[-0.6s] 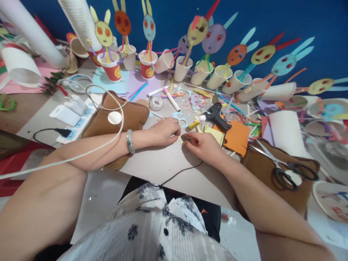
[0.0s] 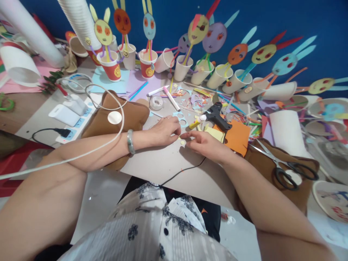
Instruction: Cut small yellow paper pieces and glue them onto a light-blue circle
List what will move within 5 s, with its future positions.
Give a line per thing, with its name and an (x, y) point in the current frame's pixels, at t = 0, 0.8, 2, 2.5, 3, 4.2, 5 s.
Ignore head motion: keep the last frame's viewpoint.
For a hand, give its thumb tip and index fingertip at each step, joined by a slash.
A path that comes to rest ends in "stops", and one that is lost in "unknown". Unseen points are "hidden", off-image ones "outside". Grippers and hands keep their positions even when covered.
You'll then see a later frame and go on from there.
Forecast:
small yellow paper piece: (181, 138) (181, 138) (179, 140) (178, 140) hidden (185, 129) (156, 126)
left hand: (177, 135)/(178, 136) (176, 135)/(177, 136) (176, 136)/(178, 138) (175, 136)/(177, 138) (175, 136)/(176, 138) (173, 122)/(173, 118) (152, 152)/(149, 139)
right hand: (187, 145)/(180, 139) (185, 141)/(182, 138) (184, 143)/(180, 141) (182, 143)/(182, 143) (180, 141)/(183, 144) (184, 133)/(188, 136) (155, 125)/(160, 128)

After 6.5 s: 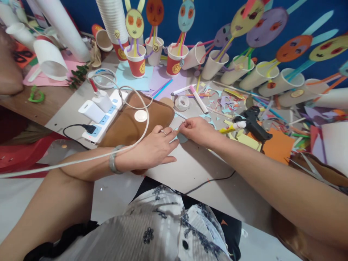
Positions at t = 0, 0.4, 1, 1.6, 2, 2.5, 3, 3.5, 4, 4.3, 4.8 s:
small yellow paper piece: (210, 149) (210, 149) (210, 149) (210, 149) (210, 149) (210, 149) (209, 149) (186, 145) (186, 146) (185, 147) (185, 150)
left hand: (174, 157)/(174, 143) (174, 157)/(175, 143) (174, 157)/(174, 143) (177, 159)/(174, 144) (177, 159)/(175, 144) (181, 154)/(176, 142) (182, 149)/(178, 144) (186, 149)/(181, 144) (180, 140)/(177, 142) (176, 145)/(179, 147) (176, 151)/(179, 153)
right hand: (181, 130)/(183, 134) (181, 129)/(183, 133) (180, 130)/(183, 130) (196, 135)/(201, 138) (214, 148)/(213, 149) (212, 148)/(212, 149) (211, 148)/(214, 152) (189, 144)/(190, 146) (190, 140)/(192, 143) (187, 139)/(193, 150) (182, 145)/(195, 154)

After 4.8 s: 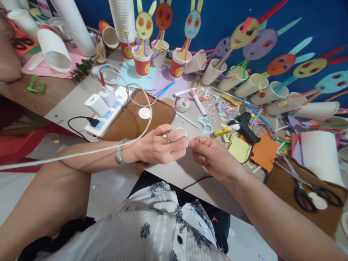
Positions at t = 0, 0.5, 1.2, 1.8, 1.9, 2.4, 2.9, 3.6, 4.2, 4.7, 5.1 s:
light-blue paper circle: (182, 133) (182, 133) (182, 133) (182, 133) (182, 133) (182, 133) (182, 133) (182, 133) (182, 133) (190, 144) (208, 158)
small yellow paper piece: (187, 146) (192, 132) (184, 132) (185, 133) (185, 133) (185, 133) hidden hidden hidden hidden hidden
left hand: (178, 147)/(180, 150) (179, 144)/(172, 139) (176, 151)/(172, 138) (175, 151)/(172, 139) (175, 150)/(172, 139) (176, 153)/(173, 139) (178, 154)/(177, 141) (178, 155)/(176, 141) (180, 154)/(176, 139) (189, 164)/(185, 148) (207, 185)/(205, 167)
right hand: (185, 142)/(195, 151) (191, 133)/(196, 137) (183, 133)/(189, 135) (185, 133)/(189, 135) (185, 133)/(189, 135) (183, 134)/(190, 132) (186, 133)/(190, 131) (190, 140)/(184, 134) (187, 141)/(182, 133) (202, 161)/(195, 152) (222, 162)/(217, 159)

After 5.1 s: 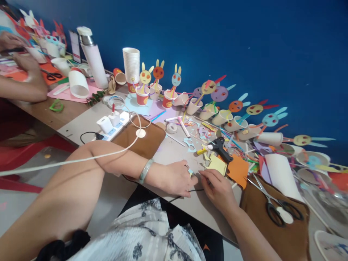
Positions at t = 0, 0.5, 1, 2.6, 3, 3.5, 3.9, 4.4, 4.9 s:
light-blue paper circle: (190, 173) (194, 172) (199, 170) (199, 168) (189, 169) stops
small yellow paper piece: hidden (194, 170) hidden (198, 167) (184, 168) stops
small yellow paper piece: hidden (196, 174) hidden (199, 171) (189, 168) stops
left hand: (191, 197)/(189, 181) (188, 179)/(187, 179) (191, 185)/(189, 174) (190, 190)/(190, 172) (191, 189)/(190, 172) (190, 189)/(190, 174) (192, 187)/(190, 173) (167, 144)/(164, 147) (161, 139)/(159, 141)
right hand: (202, 176)/(198, 173) (207, 173)/(203, 171) (203, 176)/(201, 173) (203, 175)/(202, 180) (206, 174)/(206, 179) unknown

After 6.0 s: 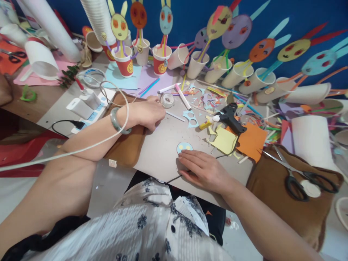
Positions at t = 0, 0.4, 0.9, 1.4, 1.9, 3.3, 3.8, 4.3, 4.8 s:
small purple paper scrap: hidden hidden hidden (181, 126) (194, 141) (193, 143) (193, 142) (197, 139) (197, 138)
left hand: (152, 125)/(152, 126) (153, 125)/(153, 127) (155, 123)/(154, 124) (177, 129)/(178, 128) (193, 144)/(198, 136) (191, 148)/(199, 139) (193, 149)/(200, 137) (198, 143)/(193, 142) (196, 142)/(192, 143)
right hand: (181, 170)/(176, 161) (181, 170)/(176, 161) (182, 169)/(179, 161) (188, 158)/(187, 153) (192, 147)/(193, 149) (192, 144)/(197, 146) (196, 141)/(199, 145) (196, 143)/(201, 142) (197, 141)/(202, 137)

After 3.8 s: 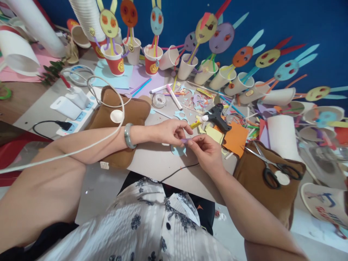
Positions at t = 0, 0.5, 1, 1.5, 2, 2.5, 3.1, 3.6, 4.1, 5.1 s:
small purple paper scrap: (185, 141) (188, 138) (188, 137) (186, 136) (182, 135) (181, 135) (177, 137) stops
left hand: (185, 148)/(191, 136) (190, 141)/(184, 141) (187, 140)/(184, 141) (185, 137)/(182, 139) (175, 135)/(175, 136) (176, 134)/(174, 135) (174, 130)/(172, 132) (176, 133)/(172, 134) (169, 140)/(170, 139) (167, 157)/(173, 139)
right hand: (188, 140)/(191, 143) (187, 142)/(192, 141) (189, 140)/(193, 136) (190, 137)/(190, 140) (188, 140)/(187, 138) (178, 151)/(181, 136) (176, 153)/(178, 135) (175, 153)/(179, 134) (176, 153)/(180, 135) (194, 122)/(200, 123)

